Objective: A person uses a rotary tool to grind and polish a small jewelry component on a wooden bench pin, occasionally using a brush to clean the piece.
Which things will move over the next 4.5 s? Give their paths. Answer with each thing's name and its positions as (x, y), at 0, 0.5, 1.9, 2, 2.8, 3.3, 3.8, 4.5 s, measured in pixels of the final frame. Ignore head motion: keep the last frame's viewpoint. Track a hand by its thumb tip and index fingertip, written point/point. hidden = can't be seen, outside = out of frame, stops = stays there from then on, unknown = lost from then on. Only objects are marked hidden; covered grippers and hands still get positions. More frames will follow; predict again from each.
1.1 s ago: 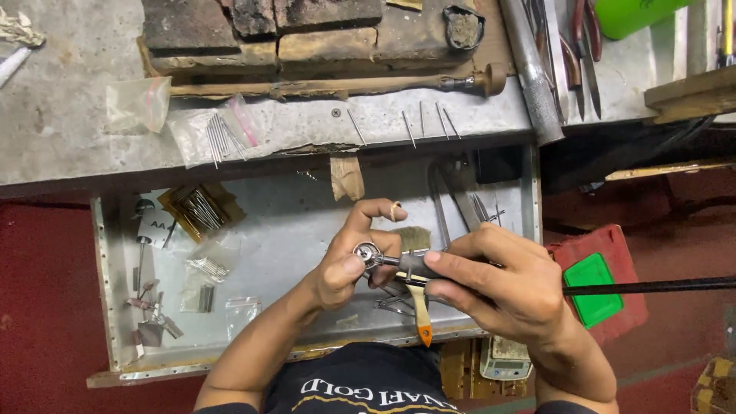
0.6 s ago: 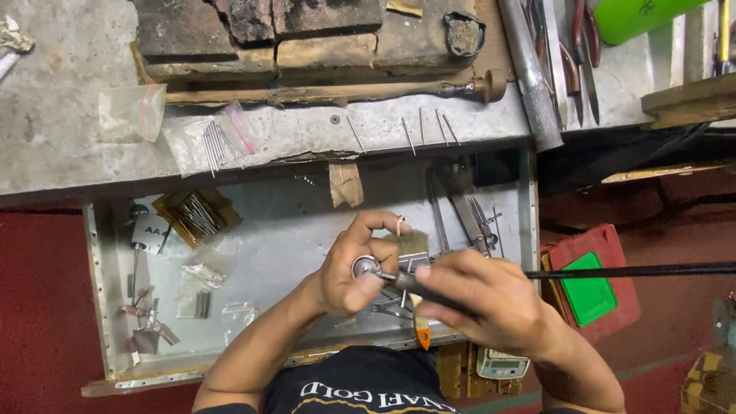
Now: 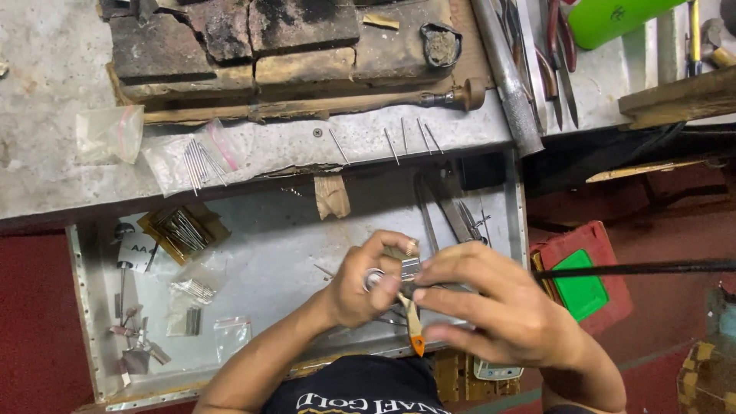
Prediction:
rotary tool handpiece: (375, 281) (378, 292) (371, 300) (369, 300) (368, 309) (367, 314) (366, 316) (375, 303)
chuck key with gray handle: (443, 293) (448, 310) (445, 313) (443, 313) (442, 323) (443, 329) (442, 329) (447, 311)
gold ring: (411, 247) (412, 258) (406, 265) (404, 265) (405, 273) (408, 276) (407, 276) (415, 263)
left hand: (402, 277)/(411, 254) (402, 290)/(412, 262) (397, 300)/(407, 266) (395, 299)/(406, 266) (400, 311)/(406, 273) (401, 315)/(407, 275) (398, 315)/(406, 276) (404, 304)/(414, 265)
right hand: (418, 336)/(411, 295) (445, 195)/(442, 192) (429, 135)/(431, 138) (429, 139)/(428, 138) (409, 147)/(410, 151) (406, 149)/(408, 155) (403, 144)/(413, 156) (417, 166)/(419, 169)

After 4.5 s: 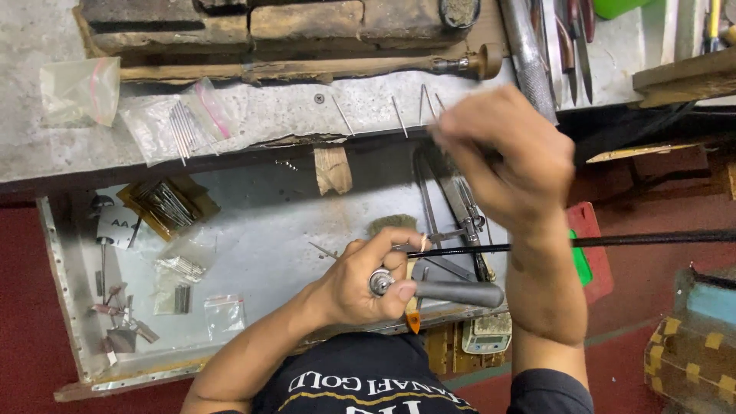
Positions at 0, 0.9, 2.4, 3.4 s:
rotary tool handpiece: (381, 283) (399, 281) (337, 267) (406, 219)
chuck key with gray handle: (457, 292) hidden (453, 260) hidden
gold ring: (423, 243) hidden (356, 205) (304, 172)
left hand: (412, 284)/(422, 244) (429, 295)/(435, 246) (372, 265)/(368, 212) (309, 177)/(290, 165)
right hand: (437, 138)/(438, 141) (427, 304)/(416, 285) (445, 267)/(459, 244) (402, 223)/(403, 192)

